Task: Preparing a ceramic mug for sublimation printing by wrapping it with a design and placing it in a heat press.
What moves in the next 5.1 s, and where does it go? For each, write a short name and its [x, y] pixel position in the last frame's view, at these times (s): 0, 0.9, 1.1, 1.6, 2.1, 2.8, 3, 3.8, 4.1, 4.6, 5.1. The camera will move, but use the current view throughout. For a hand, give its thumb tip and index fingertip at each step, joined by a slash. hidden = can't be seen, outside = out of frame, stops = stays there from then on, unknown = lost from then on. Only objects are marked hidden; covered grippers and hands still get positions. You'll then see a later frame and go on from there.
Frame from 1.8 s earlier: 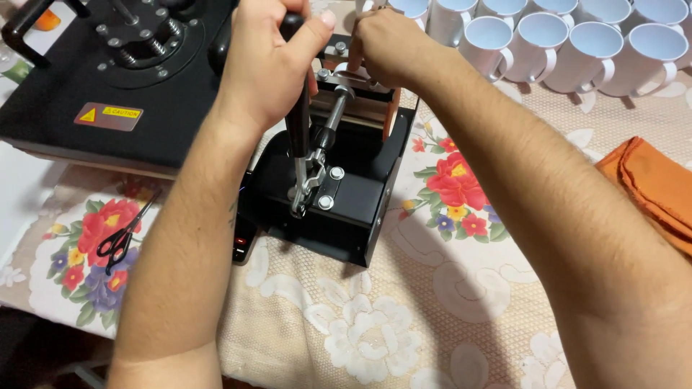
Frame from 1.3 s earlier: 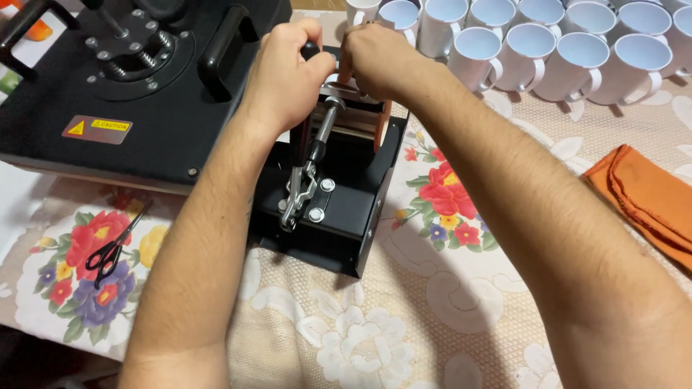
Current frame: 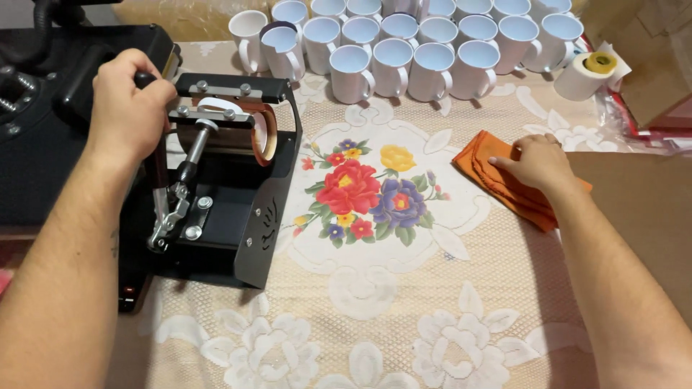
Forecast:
orange cloth: [517, 182] [467, 199] [429, 186] [404, 207] [396, 200] [390, 186] [390, 186] [444, 200] [442, 191] stops
white ceramic mug: [475, 69] [475, 69] [475, 69] [475, 69] [493, 73] [387, 249] [382, 253] [372, 237] [373, 235] [402, 229] [392, 249]
left hand: [167, 93]/[161, 91] [227, 77]/[166, 41] [415, 171]/[367, 126] [382, 201]/[371, 157] [363, 182]/[341, 150] [392, 281]/[362, 215] [392, 277]/[366, 224] [385, 277]/[352, 201] [356, 230]/[380, 222] [363, 229]/[380, 219] [403, 282]/[369, 218]
right hand: [490, 159]/[516, 160] [462, 151]/[458, 153] [442, 139]/[436, 138] [459, 101]/[480, 81] [508, 88]/[510, 89] [433, 266]/[423, 256] [427, 273]/[417, 260] [507, 188]/[525, 172] [407, 287]/[424, 202] [422, 253]/[430, 205] [411, 260]/[408, 227]

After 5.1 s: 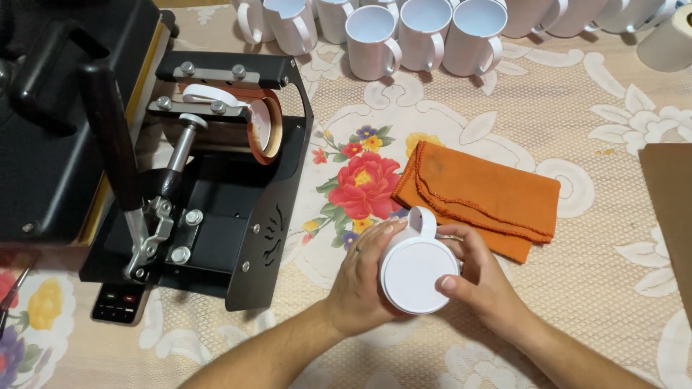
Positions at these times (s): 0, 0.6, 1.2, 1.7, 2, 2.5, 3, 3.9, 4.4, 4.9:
orange cloth: [483, 197] [480, 192] [487, 281] [529, 303] [471, 280] [474, 277] [563, 299] [522, 223] stops
white ceramic mug: [418, 270] [402, 271] [395, 262] [392, 268] [392, 264] [394, 262] [391, 258] [370, 239] [384, 216] [392, 233]
left hand: [430, 305]/[391, 233] [421, 299]/[378, 234] [417, 288]/[376, 233] [408, 283]/[376, 240] [396, 278]/[375, 241] [391, 267]/[374, 238] [413, 279]/[369, 231] [359, 251]/[352, 194] [339, 216]/[376, 193] [410, 273]/[354, 197]
right hand: [441, 281]/[438, 233] [425, 208]/[437, 144] [465, 291]/[456, 239] [459, 341]/[427, 318] [428, 312]/[398, 277] [426, 296]/[401, 265] [474, 274]/[447, 241] [425, 230]/[414, 213] [428, 243]/[421, 229] [450, 237]/[431, 233]

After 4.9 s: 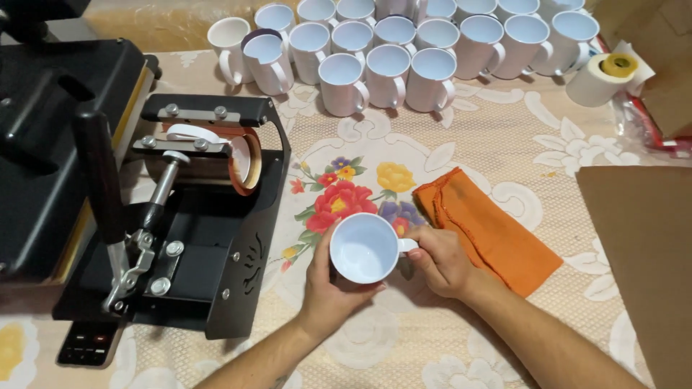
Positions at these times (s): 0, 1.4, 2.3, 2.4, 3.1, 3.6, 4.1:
orange cloth: [484, 230] [484, 230] [484, 230] [484, 230] [508, 143] [484, 197] [539, 205]
white ceramic mug: [364, 250] [476, 78] stops
left hand: [384, 288]/[330, 220] [365, 268]/[342, 221] [365, 263]/[350, 222] [367, 263]/[353, 223] [389, 292]/[388, 268] [388, 294]/[389, 273] [395, 305]/[395, 279]
right hand: [416, 251]/[401, 249] [501, 79]/[493, 99] [488, 113]/[494, 114] [457, 173]/[476, 152] [514, 149]/[514, 128] [491, 203]/[474, 197] [518, 192]/[515, 178]

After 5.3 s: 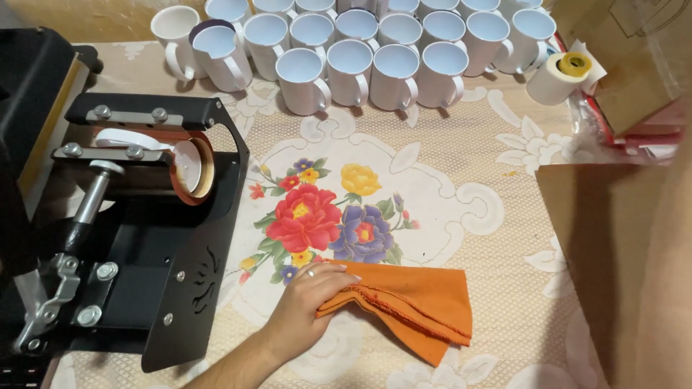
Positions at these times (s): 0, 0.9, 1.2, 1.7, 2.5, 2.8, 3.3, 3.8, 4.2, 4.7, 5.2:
white label roll: [555, 80] [548, 78] [546, 76] [589, 49] [356, 293] [355, 287] [353, 285] [350, 284] [353, 286] [356, 293] [353, 284]
yellow tape roll: [574, 65] [564, 65] [562, 62] [617, 43] [386, 309] [397, 306] [429, 218] [364, 197] stops
left hand: [340, 298]/[357, 281] [341, 298]/[358, 283] [333, 300]/[358, 282] [329, 299]/[354, 286] [346, 293]/[367, 251] [344, 277]/[361, 249] [337, 267]/[356, 241] [336, 268]/[354, 238] [371, 322]/[338, 271] [373, 323]/[350, 279] [371, 323]/[347, 257]
right hand: [603, 36]/[618, 21] [546, 79]/[571, 59] [554, 86]/[573, 52] [583, 70]/[617, 31] [393, 320]/[391, 321] [390, 320]/[401, 309] [428, 230]/[428, 218] [390, 265]/[399, 239] [412, 263]/[393, 260] [397, 283]/[347, 270] [360, 335]/[358, 285]

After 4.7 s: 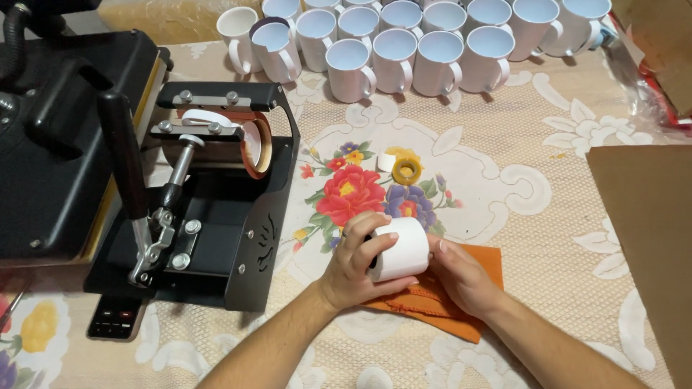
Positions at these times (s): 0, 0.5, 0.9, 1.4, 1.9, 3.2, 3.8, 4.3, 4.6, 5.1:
white label roll: [399, 249] [396, 242] [396, 242] [401, 238] [405, 234] [404, 234] [407, 250] [397, 245] [387, 251] [389, 249]
small white paper piece: [386, 162] [386, 162] [386, 162] [386, 162] [386, 162] [386, 162] [386, 162] [390, 136] [426, 218] [408, 246]
left hand: [415, 277]/[395, 232] [413, 275]/[391, 215] [407, 267]/[390, 218] [396, 263]/[392, 206] [405, 273]/[394, 207] [407, 273]/[392, 209] [407, 285]/[398, 225] [394, 277]/[392, 215] [361, 257]/[392, 215] [364, 257]/[395, 216]
right hand: [438, 240]/[390, 232] [402, 288]/[400, 245] [395, 274]/[397, 247] [399, 270]/[404, 252] [407, 264]/[406, 242] [411, 253]/[408, 250] [407, 172]/[402, 157] [391, 140]/[390, 131] [436, 214]/[434, 200] [426, 243]/[414, 240]

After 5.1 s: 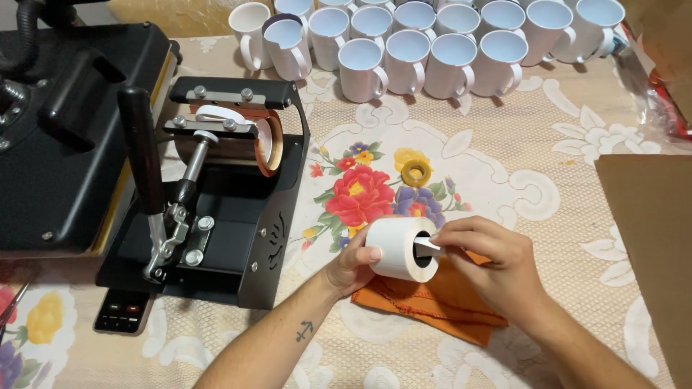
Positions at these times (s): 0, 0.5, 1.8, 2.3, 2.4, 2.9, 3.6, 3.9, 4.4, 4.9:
white label roll: [402, 249] [406, 254] [411, 253] [405, 240] [398, 234] [400, 231] [402, 177] [414, 177] [415, 187] [418, 180]
yellow tape roll: [416, 173] [416, 173] [416, 173] [416, 173] [416, 173] [416, 173] [454, 151] [464, 194] [463, 217] [456, 216]
small white paper piece: [427, 246] [434, 241] hidden [428, 235] [422, 229] [424, 226] hidden hidden hidden hidden
left hand: [379, 256]/[408, 217] [389, 265]/[412, 223] [393, 267]/[415, 223] [390, 255]/[403, 215] [386, 251]/[396, 205] [389, 252]/[393, 207] [411, 205]/[388, 155] [418, 207]/[399, 157] [420, 220]/[404, 166] [437, 225]/[456, 198]
right hand: [442, 244]/[431, 240] [436, 241]/[440, 233] [432, 247]/[439, 208] outside unknown

